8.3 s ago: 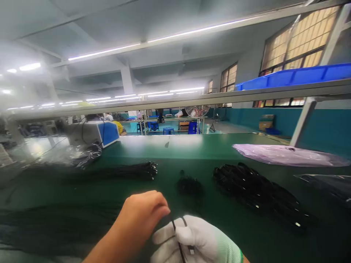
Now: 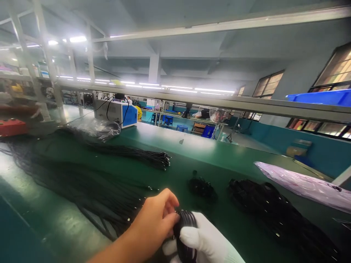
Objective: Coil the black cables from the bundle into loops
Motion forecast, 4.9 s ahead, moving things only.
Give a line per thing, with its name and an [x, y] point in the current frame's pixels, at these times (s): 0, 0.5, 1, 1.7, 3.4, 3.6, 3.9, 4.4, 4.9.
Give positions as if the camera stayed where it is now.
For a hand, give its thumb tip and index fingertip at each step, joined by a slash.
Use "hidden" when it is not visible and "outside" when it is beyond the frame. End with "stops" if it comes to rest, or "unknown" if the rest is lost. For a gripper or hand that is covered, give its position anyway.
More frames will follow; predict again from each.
black cable: [186, 232] [185, 229] [182, 239] [188, 237] [205, 218] [193, 224] [189, 228] [207, 230] [196, 227]
left hand: [175, 220]/[178, 212] [172, 237]/[174, 230] [167, 226]/[173, 219] [174, 219]/[178, 216] [170, 232]/[185, 222] [176, 238]/[192, 212] [182, 249]/[187, 223] [188, 218]/[185, 221] [192, 213]/[199, 207]
right hand: [184, 235]/[172, 233] [180, 219]/[174, 222] [176, 240]/[167, 235] [185, 237]/[178, 231] [195, 234]/[189, 202] [183, 244]/[183, 203] [175, 231]/[176, 206] [209, 257]/[193, 220] [206, 212]/[184, 214]

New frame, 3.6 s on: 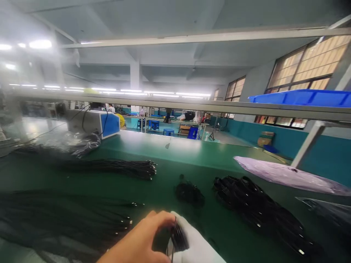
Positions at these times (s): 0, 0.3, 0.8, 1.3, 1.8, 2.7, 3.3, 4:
black cable: [179, 237] [175, 243] [190, 243] [180, 242] [178, 232] [167, 247] [166, 243] [171, 245]
left hand: [160, 261]/[177, 224] outside/[173, 237] [172, 234]/[169, 237] [176, 227]/[183, 217] [164, 214]/[169, 215] [154, 239]/[169, 231] [155, 224]/[168, 222] [160, 236]/[170, 216]
right hand: outside/[169, 214] [161, 250]/[161, 219] outside/[177, 234] [189, 222]/[168, 228] [181, 243]/[167, 227] outside/[157, 232] [174, 234]/[158, 233] [173, 223]/[159, 237]

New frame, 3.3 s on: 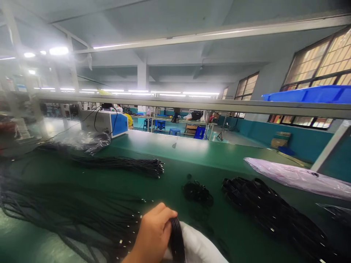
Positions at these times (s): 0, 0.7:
left hand: [165, 220]/[177, 220] [170, 232]/[180, 214]
right hand: [186, 230]/[169, 228] [183, 221]/[169, 232]

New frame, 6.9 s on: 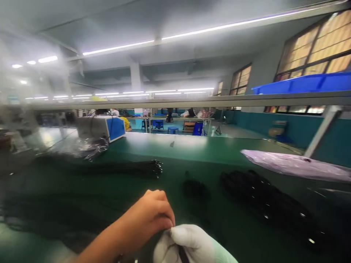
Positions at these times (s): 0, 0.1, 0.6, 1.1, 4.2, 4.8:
black cable: [182, 253] [187, 255] [226, 227] [189, 244] [181, 231] [185, 227]
left hand: [171, 223]/[174, 233] [175, 219]/[178, 230] [166, 213]/[171, 219] [174, 230]/[171, 237] [162, 225]/[161, 239] [171, 239]/[169, 249]
right hand: [174, 228]/outside [176, 229]/outside [222, 209]/[201, 207] [194, 226]/[173, 230] unknown

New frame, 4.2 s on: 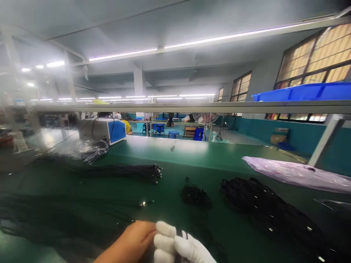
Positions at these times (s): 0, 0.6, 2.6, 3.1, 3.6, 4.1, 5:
black cable: [181, 241] [185, 238] hidden [180, 257] [175, 251] [172, 257] [200, 221]
left hand: [160, 234]/[159, 249] [169, 250]/[167, 261] unknown

